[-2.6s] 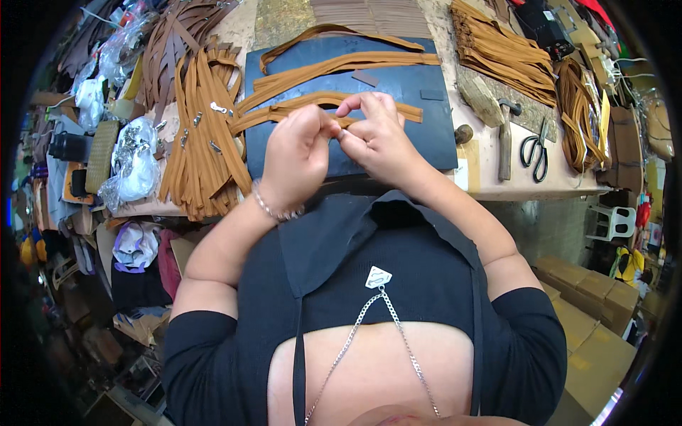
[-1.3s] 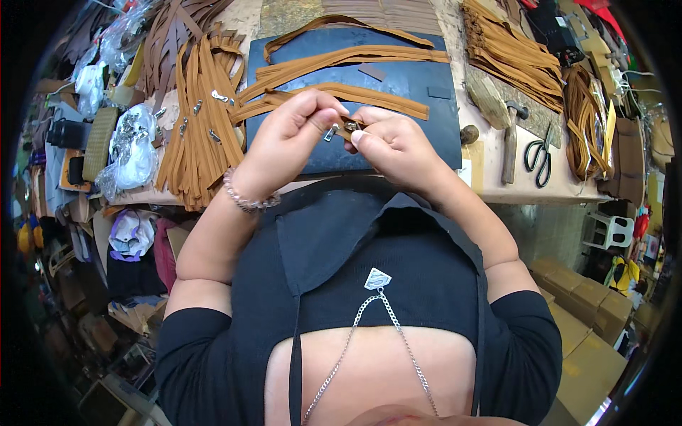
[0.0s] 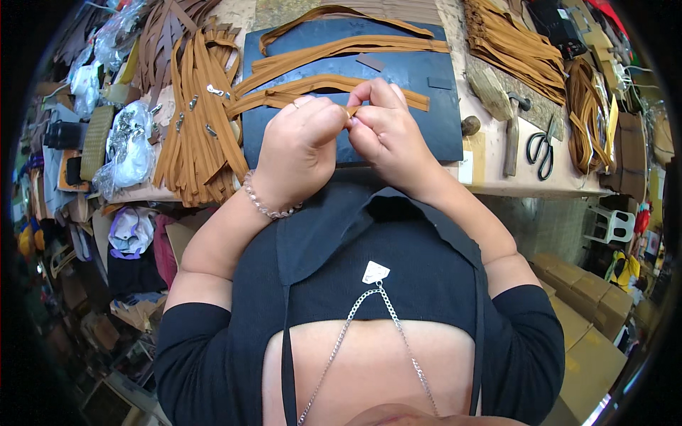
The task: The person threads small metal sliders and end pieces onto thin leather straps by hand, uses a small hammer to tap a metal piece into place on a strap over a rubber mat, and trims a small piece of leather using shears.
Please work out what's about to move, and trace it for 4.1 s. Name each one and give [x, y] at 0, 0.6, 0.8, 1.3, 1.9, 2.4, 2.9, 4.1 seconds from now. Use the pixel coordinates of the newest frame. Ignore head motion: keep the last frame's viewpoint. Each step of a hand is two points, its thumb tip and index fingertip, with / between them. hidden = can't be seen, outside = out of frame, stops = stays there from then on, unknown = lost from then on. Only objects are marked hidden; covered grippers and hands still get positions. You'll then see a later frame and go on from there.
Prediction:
tan zipper strip: [351, 111] [342, 109] [347, 127] [356, 128] [354, 121] [367, 127] [350, 109] [339, 107]
silver zipper slider: hidden hidden [342, 116] [368, 126] [352, 142] [358, 137] [346, 132] hidden
left hand: [331, 120]/[342, 119] [320, 108]/[327, 110] [322, 106]/[321, 103] [341, 133]/[339, 118] [336, 140]/[340, 120] [346, 157]/[342, 137] [328, 126]/[334, 122] [327, 127]/[338, 123]
right hand: [350, 131]/[356, 136] [340, 122]/[346, 130] [358, 119]/[350, 138] [369, 134]/[379, 114] [359, 145]/[375, 123] [366, 147]/[388, 125] [345, 149]/[365, 130] [353, 126]/[357, 127]

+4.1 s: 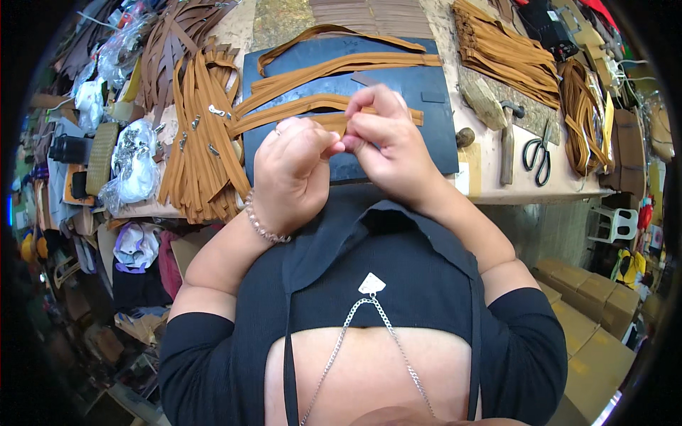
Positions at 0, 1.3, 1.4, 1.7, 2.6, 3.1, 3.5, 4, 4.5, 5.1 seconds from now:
tan zipper strip: [335, 126] [335, 126] [338, 126] [339, 127] [321, 112] [300, 138] [369, 104] [310, 142] [275, 148] [296, 142]
silver zipper slider: hidden [329, 137] [331, 136] [334, 134] [344, 126] [322, 158] [295, 116] [289, 149] stops
small brown leather tab: [364, 79] [364, 79] [364, 79] [364, 79] [364, 79] [364, 79] [364, 79] [364, 76] [371, 107] [398, 132]
small brown leather tab: hidden hidden hidden hidden hidden hidden hidden hidden [365, 109] [350, 111]
left hand: [324, 145]/[333, 142] [317, 128]/[322, 128] [316, 129]/[322, 129] [319, 127]/[321, 131] [317, 112]/[326, 90] [285, 85]/[296, 72] [301, 124]/[302, 112] [289, 135]/[280, 123] [366, 118]/[366, 115] [362, 161]/[376, 146]
right hand: [349, 144]/[353, 144] [334, 151]/[343, 156] [335, 153]/[343, 158] [336, 148]/[349, 157] [345, 148]/[355, 154] [356, 138]/[373, 99] [450, 95]/[468, 85] [372, 90]/[376, 80] [374, 123]/[374, 114] [398, 137]/[399, 126]

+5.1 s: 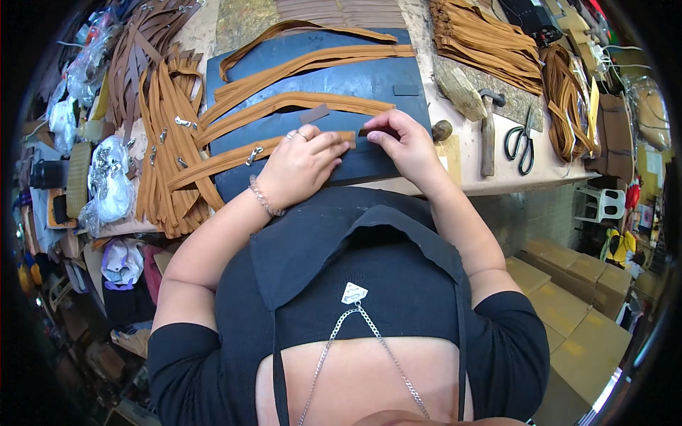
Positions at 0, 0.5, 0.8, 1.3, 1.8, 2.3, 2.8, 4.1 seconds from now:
small brown leather tab: [368, 132] [363, 131] [360, 131] [357, 133] [352, 134] stops
left hand: [333, 163]/[347, 147] [337, 158]/[349, 142] [337, 158]/[347, 142] [342, 133]/[343, 122] [340, 141]/[333, 138] [341, 140]/[340, 129] [340, 145]/[341, 137] [337, 149]/[343, 138]
right hand: [370, 135]/[370, 123] [362, 129]/[368, 127] [359, 129]/[367, 127] [368, 131]/[367, 121] [356, 140]/[360, 136] stops

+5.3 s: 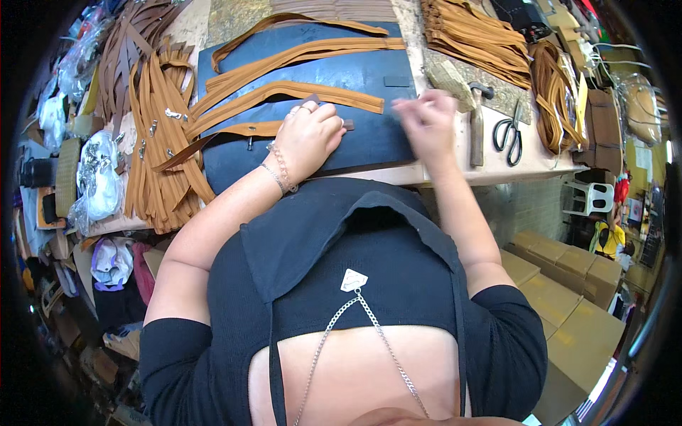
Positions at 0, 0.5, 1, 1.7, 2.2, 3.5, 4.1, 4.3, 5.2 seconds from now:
tan zipper strip: [259, 129] [260, 138] [259, 135] [256, 135] [247, 137] hidden hidden hidden hidden
wooden-handled hammer: [477, 120] [481, 121] [432, 130] [410, 134] [389, 150] [494, 120] stops
tan zipper strip: [285, 88] [285, 88] [285, 88] [285, 88] [285, 88] [304, 95] [323, 91] [313, 104] [500, 251]
left hand: [340, 134]/[336, 129] [336, 129]/[335, 122] [337, 129]/[331, 125] [336, 129]/[327, 126] [340, 138]/[335, 126] [314, 115]/[313, 107] [319, 88]/[321, 70] [306, 99]/[309, 89] [286, 144]/[286, 133]
right hand: [408, 111]/[411, 107] [483, 130]/[497, 120] [436, 166]/[442, 146] [411, 170]/[419, 149] [403, 174]/[411, 156] [379, 103]/[384, 99] [340, 82]/[337, 69] [327, 86]/[327, 78] [544, 165]/[539, 163]

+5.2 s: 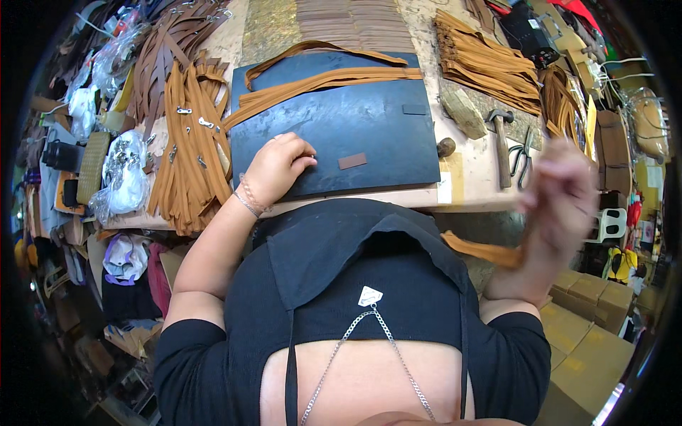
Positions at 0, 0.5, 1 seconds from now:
tan zipper strip: [501, 253] [361, 159] [383, 152]
silver zipper slider: hidden [339, 186] [348, 151]
left hand: [311, 163]/[311, 154] [351, 164]/[347, 175] [343, 156]/[345, 155]
right hand: [540, 175]/[535, 173] [355, 184]/[355, 169] [377, 164]/[369, 152]

